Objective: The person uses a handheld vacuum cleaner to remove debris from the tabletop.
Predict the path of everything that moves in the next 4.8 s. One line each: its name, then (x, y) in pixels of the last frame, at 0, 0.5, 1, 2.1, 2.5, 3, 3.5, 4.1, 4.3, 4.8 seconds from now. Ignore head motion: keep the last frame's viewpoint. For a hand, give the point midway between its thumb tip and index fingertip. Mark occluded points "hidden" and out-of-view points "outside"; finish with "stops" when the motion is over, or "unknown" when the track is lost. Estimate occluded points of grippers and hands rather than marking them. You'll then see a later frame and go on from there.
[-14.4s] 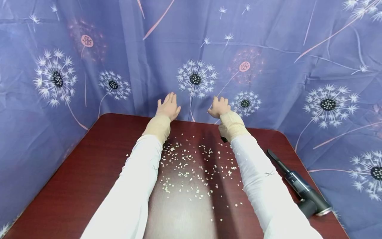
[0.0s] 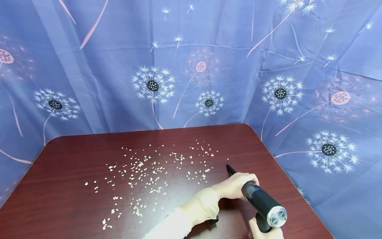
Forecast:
black handheld vacuum cleaner: (258, 199) (258, 187) (252, 176) (243, 175) (239, 169) (233, 160) (231, 157) (240, 161) (238, 161) (229, 160)
left hand: (256, 194) (255, 183) (247, 173) (236, 172) (234, 167) (228, 159) (226, 155) (234, 159) (233, 159) (224, 159)

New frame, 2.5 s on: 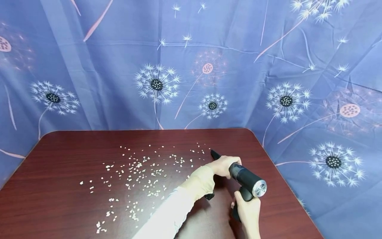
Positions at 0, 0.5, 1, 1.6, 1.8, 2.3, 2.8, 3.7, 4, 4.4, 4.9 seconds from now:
black handheld vacuum cleaner: (242, 175) (236, 166) (233, 162) (242, 167) (241, 167) (231, 166) (240, 168) (253, 177) (253, 178) (262, 182) (261, 185)
left hand: (236, 173) (230, 164) (228, 160) (237, 164) (235, 165) (226, 164) (234, 166) (242, 174) (242, 175) (250, 177) (249, 182)
right hand: (239, 193) (234, 185) (234, 181) (247, 186) (246, 187) (235, 185) (247, 187) (261, 197) (262, 198) (270, 202) (269, 205)

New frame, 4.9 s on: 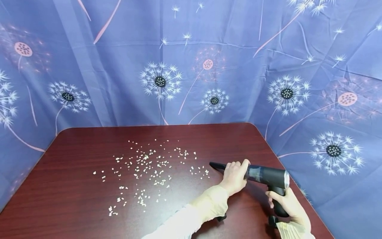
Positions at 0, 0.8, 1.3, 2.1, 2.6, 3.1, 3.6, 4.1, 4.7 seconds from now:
black handheld vacuum cleaner: (261, 175) (260, 177) (262, 180) (256, 179) (248, 174) (245, 174) (245, 173) (246, 169) (240, 167)
left hand: (249, 173) (246, 176) (248, 180) (242, 179) (236, 173) (233, 175) (234, 175) (236, 168) (231, 166)
right hand: (269, 193) (268, 195) (270, 197) (265, 196) (256, 191) (253, 192) (254, 192) (251, 186) (244, 183)

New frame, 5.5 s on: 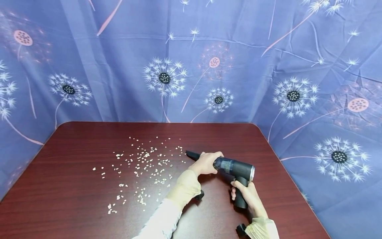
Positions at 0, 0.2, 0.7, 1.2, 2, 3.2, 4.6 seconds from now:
black handheld vacuum cleaner: (230, 167) (231, 168) (232, 170) (226, 168) (225, 167) (219, 162) (202, 152)
left hand: (222, 166) (222, 166) (223, 169) (218, 168) (217, 166) (212, 160) (197, 152)
right hand: (235, 184) (234, 185) (237, 188) (231, 186) (227, 184) (220, 178) (211, 169)

